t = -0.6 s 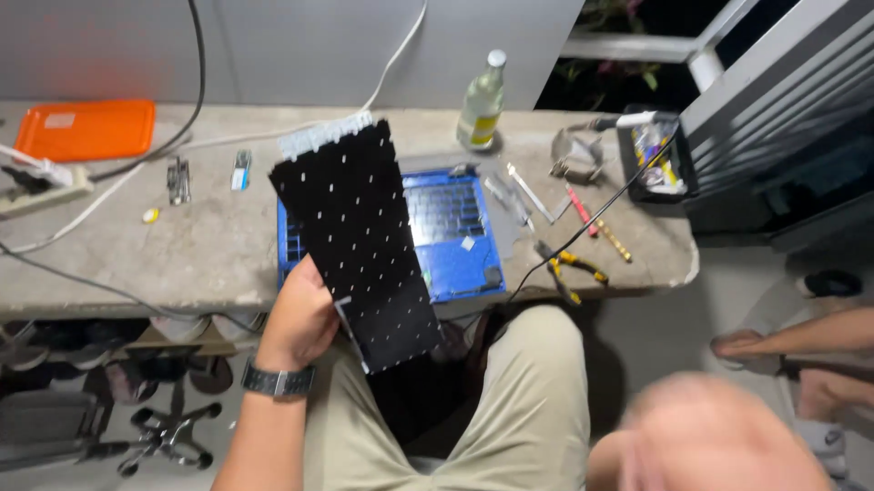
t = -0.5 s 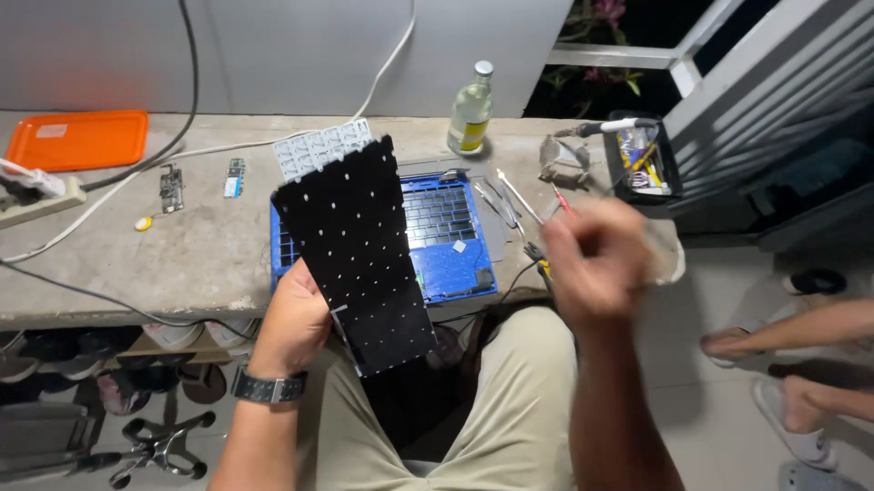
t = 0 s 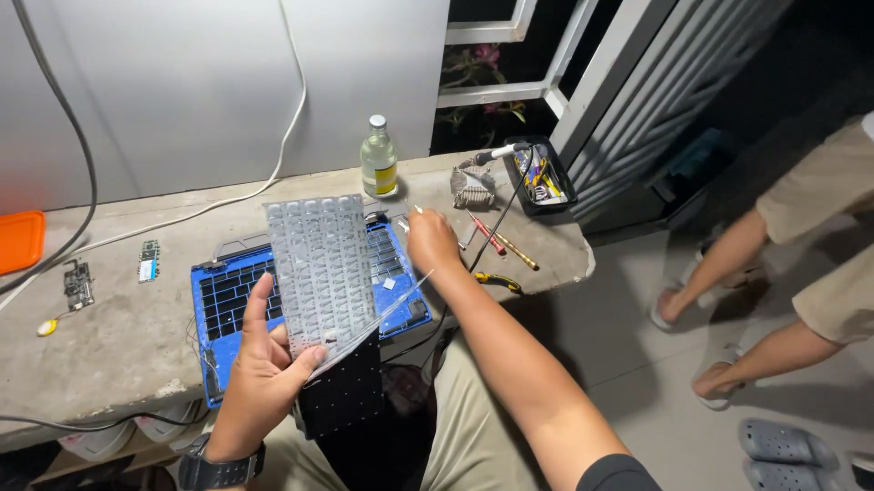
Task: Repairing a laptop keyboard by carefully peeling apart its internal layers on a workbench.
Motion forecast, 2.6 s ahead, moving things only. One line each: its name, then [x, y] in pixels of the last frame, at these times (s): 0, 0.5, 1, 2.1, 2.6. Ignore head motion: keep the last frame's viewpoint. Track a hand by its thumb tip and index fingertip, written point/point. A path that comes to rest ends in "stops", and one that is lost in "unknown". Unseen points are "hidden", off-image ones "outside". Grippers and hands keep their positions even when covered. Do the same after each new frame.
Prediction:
layered laptop keyboard assembly: [325, 293] [339, 328] [338, 351] [349, 359] [350, 360]
metal tweezers: [401, 266] [400, 295] [399, 328] [383, 372] [390, 365]
left hand: [320, 351]/[265, 277] [340, 365]/[320, 321] [324, 370]/[302, 315] [324, 374]/[327, 332] [326, 374]/[335, 331]
right hand: [418, 232]/[411, 232] [410, 234]/[417, 228] [403, 322]/[384, 300] [358, 367]/[357, 372] [367, 366]/[371, 363]

